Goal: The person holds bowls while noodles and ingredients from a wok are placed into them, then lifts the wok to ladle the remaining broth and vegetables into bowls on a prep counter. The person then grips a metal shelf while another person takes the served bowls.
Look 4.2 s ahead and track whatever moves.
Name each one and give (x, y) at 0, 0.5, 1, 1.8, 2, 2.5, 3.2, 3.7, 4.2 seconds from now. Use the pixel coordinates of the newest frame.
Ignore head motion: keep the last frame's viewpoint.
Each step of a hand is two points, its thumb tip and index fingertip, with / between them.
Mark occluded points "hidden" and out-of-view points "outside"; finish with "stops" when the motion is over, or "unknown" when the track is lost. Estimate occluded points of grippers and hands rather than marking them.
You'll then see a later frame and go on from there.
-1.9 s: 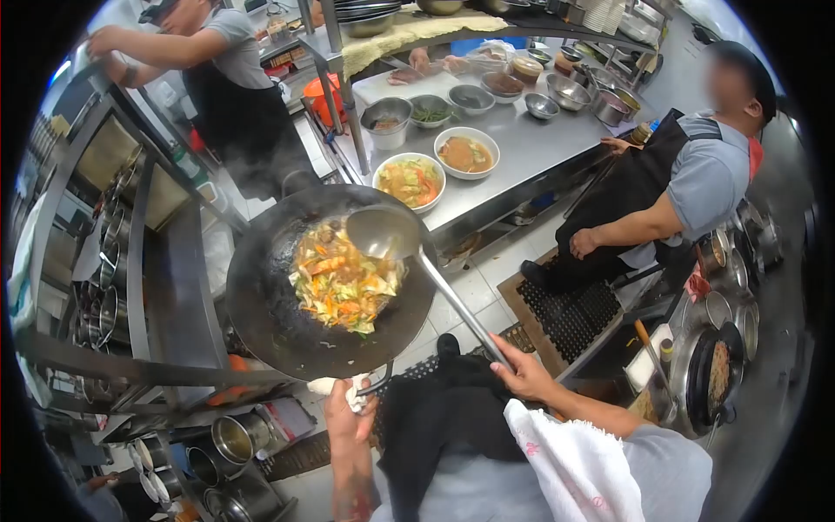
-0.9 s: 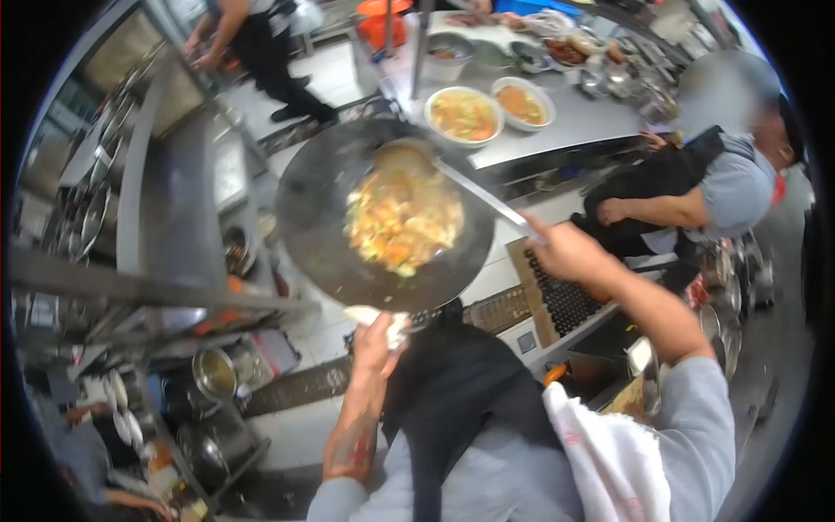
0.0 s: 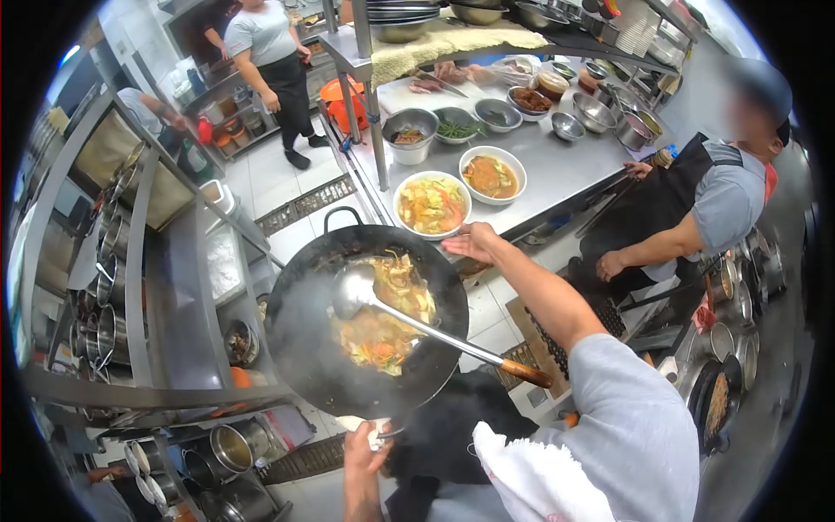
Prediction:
large black wok: (367, 321) (365, 320) (366, 317) (360, 322) (355, 326) (328, 351) (307, 359) (340, 243) (374, 219)
metal ladle with wooden handle: (431, 331) (430, 325) (432, 325) (427, 325) (415, 313) (406, 293) (391, 401) (540, 237) (538, 210)
small white cloth: (368, 428) (368, 430) (369, 431) (365, 429) (363, 427) (343, 437) (322, 443) (359, 345) (388, 322)
white bowl of noodle soup: (432, 205) (421, 173) (418, 151) stops
white bowl of noodle soup: (492, 175) (492, 175) (491, 176) (450, 210) stops
left hand: (371, 423)/(377, 416) (372, 423)/(375, 417) (376, 425)/(379, 417) (373, 425)/(376, 414) (371, 422)/(375, 412) (350, 431)/(350, 425) (324, 431)/(331, 433) (363, 333)/(370, 335) (390, 307)/(395, 305)
right hand: (464, 227)/(457, 234) (437, 189)/(433, 191) (496, 199)/(487, 201) (481, 349)/(484, 330) (482, 365)/(481, 350) (474, 330)/(459, 300) (441, 419)/(428, 410) (592, 278)/(568, 264) (575, 262)/(569, 231)

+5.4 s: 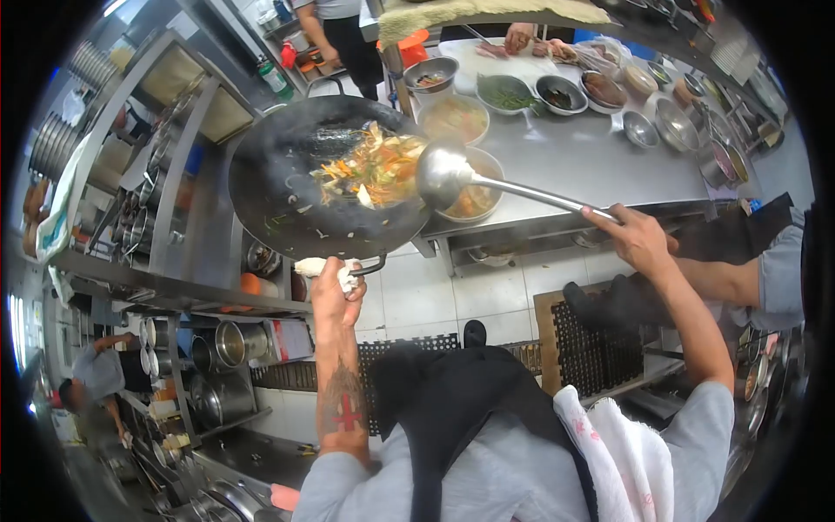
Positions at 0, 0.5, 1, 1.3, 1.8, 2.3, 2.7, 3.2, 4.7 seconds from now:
large black wok: (331, 177) (341, 177) (346, 178) (342, 175) (343, 175) (344, 178) (344, 171) (341, 174) (278, 262)
metal ladle with wooden handle: (524, 192) (507, 211) (537, 190) (537, 202) (516, 199) (561, 202) (533, 189) (568, 198) (359, 226)
small white cloth: (331, 270) (330, 274) (329, 271) (327, 269) (325, 268) (325, 272) (322, 274) (321, 282) (291, 346)
left hand: (340, 258)/(344, 259) (338, 261)/(343, 263) (335, 260)/(340, 261) (334, 259)/(338, 259) (330, 256)/(335, 257) (326, 255)/(332, 263) (323, 258)/(329, 264) (316, 265)/(325, 270) (294, 337)/(298, 335)
right hand: (616, 231)/(587, 210) (586, 242)/(558, 222) (604, 241)/(588, 215) (614, 250)/(592, 225) (588, 240)/(563, 216) (617, 271)/(606, 242) (624, 242)/(598, 213) (624, 280)/(614, 247) (418, 269)/(404, 231)

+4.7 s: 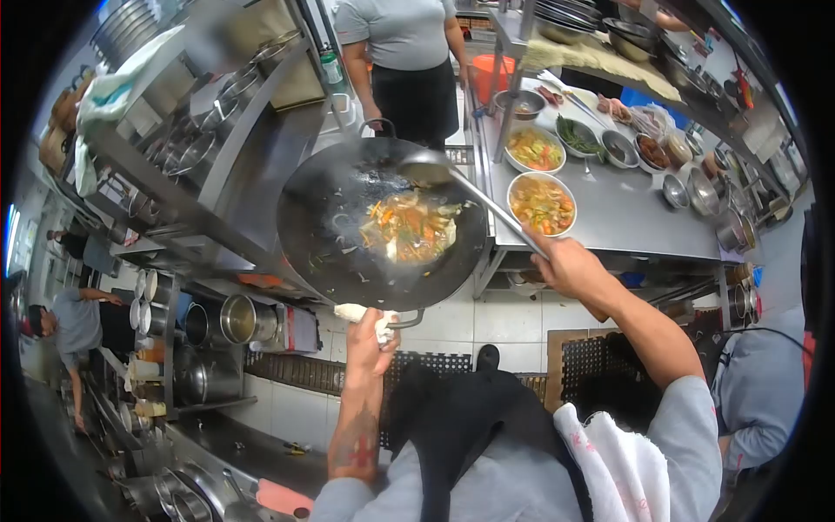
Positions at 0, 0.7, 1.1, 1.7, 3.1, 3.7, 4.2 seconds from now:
large black wok: (382, 224) (324, 235) (332, 232) (348, 252) (408, 224) (391, 244) (400, 192)
metal ladle with wooden handle: (492, 207) (421, 221) (395, 294) (376, 341) (462, 288) (443, 325) (471, 267)
small white cloth: (370, 320) (313, 323) (332, 311) (334, 325) (364, 308) (337, 327) (359, 276)
left hand: (377, 310)/(382, 309) (321, 315)/(326, 317) (344, 305)/(345, 314) (340, 317)/(344, 321) (372, 300)/(376, 306) (342, 312)/(349, 319) (367, 265)/(371, 268)
right hand: (543, 258)/(533, 223) (468, 273)/(463, 238) (414, 331)/(419, 310) (404, 385)/(404, 366) (499, 340)/(485, 312) (464, 373)/(459, 343) (510, 316)/(494, 290)

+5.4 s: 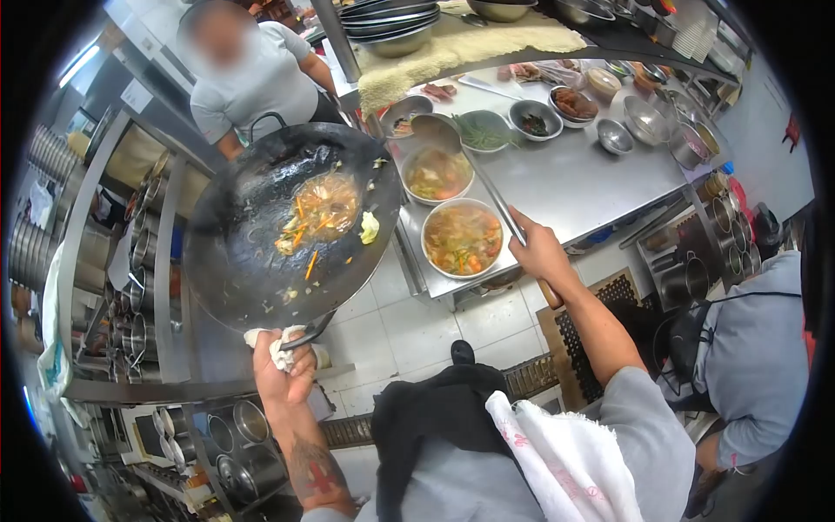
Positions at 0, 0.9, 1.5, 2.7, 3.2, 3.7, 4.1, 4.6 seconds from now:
large black wok: (292, 227) (286, 301) (291, 292) (285, 303) (271, 313) (276, 315) (302, 345) (272, 306)
metal ladle with wooden handle: (489, 187) (386, 271) (391, 328) (345, 309) (360, 265) (342, 345) (339, 358) (390, 296)
small white cloth: (277, 343) (304, 383) (305, 371) (305, 391) (301, 389) (307, 369) (314, 412) (298, 383)
left hand: (271, 327)/(281, 334) (307, 372)/(313, 373) (305, 361)/(317, 365) (305, 384)/(309, 382) (301, 378)/(308, 383) (315, 361)/(317, 365) (311, 400)/(318, 405) (298, 372)/(304, 372)
right hand: (516, 240)/(515, 208) (445, 315)/(432, 285) (446, 342)/(432, 330) (414, 340)/(387, 313) (420, 292)/(399, 265) (398, 353)/(385, 339) (374, 361)/(366, 352) (455, 318)/(438, 304)

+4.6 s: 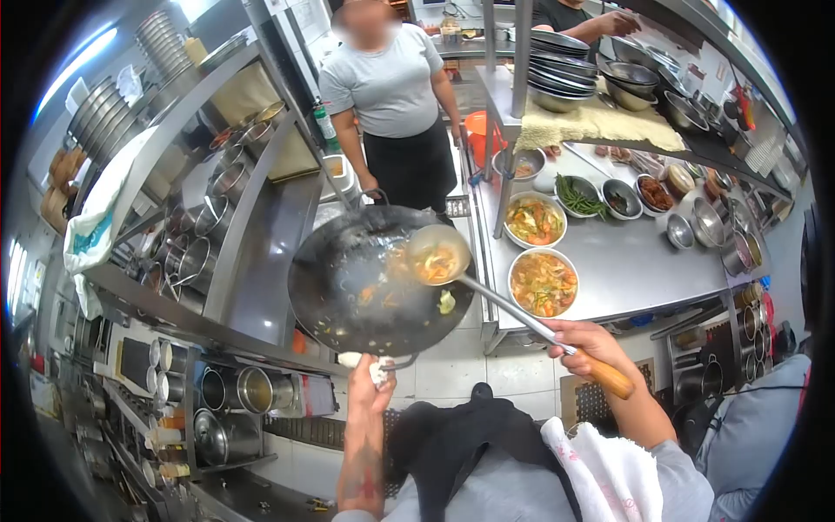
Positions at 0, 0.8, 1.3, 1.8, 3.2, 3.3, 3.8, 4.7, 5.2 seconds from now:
large black wok: (381, 282) (396, 262) (399, 287) (400, 300) outside outside outside stops
metal ladle with wooden handle: (506, 307) (590, 246) (601, 261) (573, 326) outside outside hidden hidden hidden
small white cloth: (368, 365) (351, 367) (351, 378) (331, 380) outside outside (486, 418) (385, 331) (392, 331)
left hand: (372, 355)/(378, 357) (346, 353)/(360, 363) (345, 363)/(356, 372) (339, 380)/(350, 373) outside outside (476, 432)/(481, 425) (392, 341)/(387, 337) (396, 342)/(391, 336)
right hand: (560, 338)/(541, 326) (599, 296)/(604, 273) (609, 298)/(607, 283) (570, 400)/(575, 372) outside outside (462, 475)/(487, 473) (445, 458)/(450, 461) (468, 427)/(474, 429)

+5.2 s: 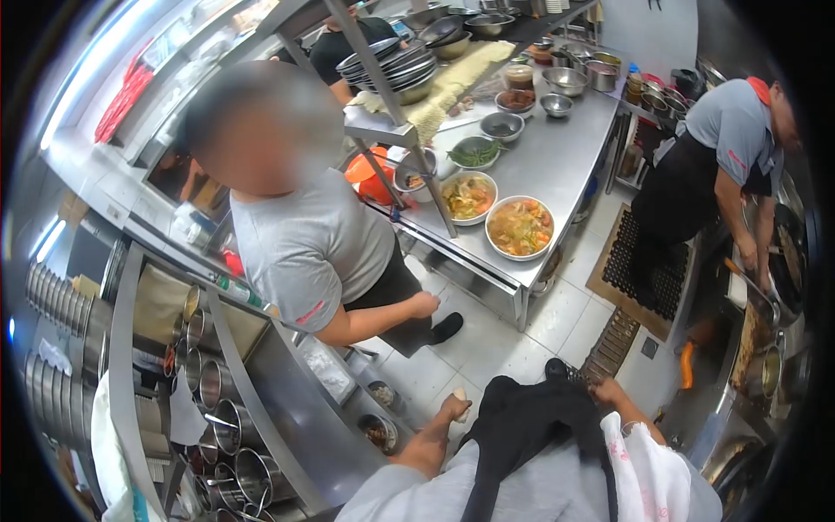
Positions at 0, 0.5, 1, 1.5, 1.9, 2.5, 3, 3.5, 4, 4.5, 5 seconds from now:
small white cloth: (459, 398) (461, 415) (469, 392) (459, 408) (463, 404) (488, 254) (456, 407) (459, 406) (475, 276) (461, 379) (457, 415)
left hand: (473, 401)/(462, 402) (473, 421)/(460, 419) (479, 397)/(471, 397) (470, 412)/(462, 413) (475, 409)/(467, 408) (496, 271)/(465, 244) (461, 414)/(455, 414) (466, 414)/(460, 411) (481, 291)/(471, 282) (466, 390)/(462, 387) (467, 423)/(457, 422)
right hand: (589, 390)/(593, 387) (598, 407)/(603, 406) (594, 408)/(597, 410) (591, 410)/(593, 409) (590, 403)/(593, 402) (587, 401)/(590, 400) (605, 419)/(608, 416) (586, 379)/(587, 378) (576, 378)/(580, 376) (591, 398)/(596, 397) (594, 405)/(599, 404)

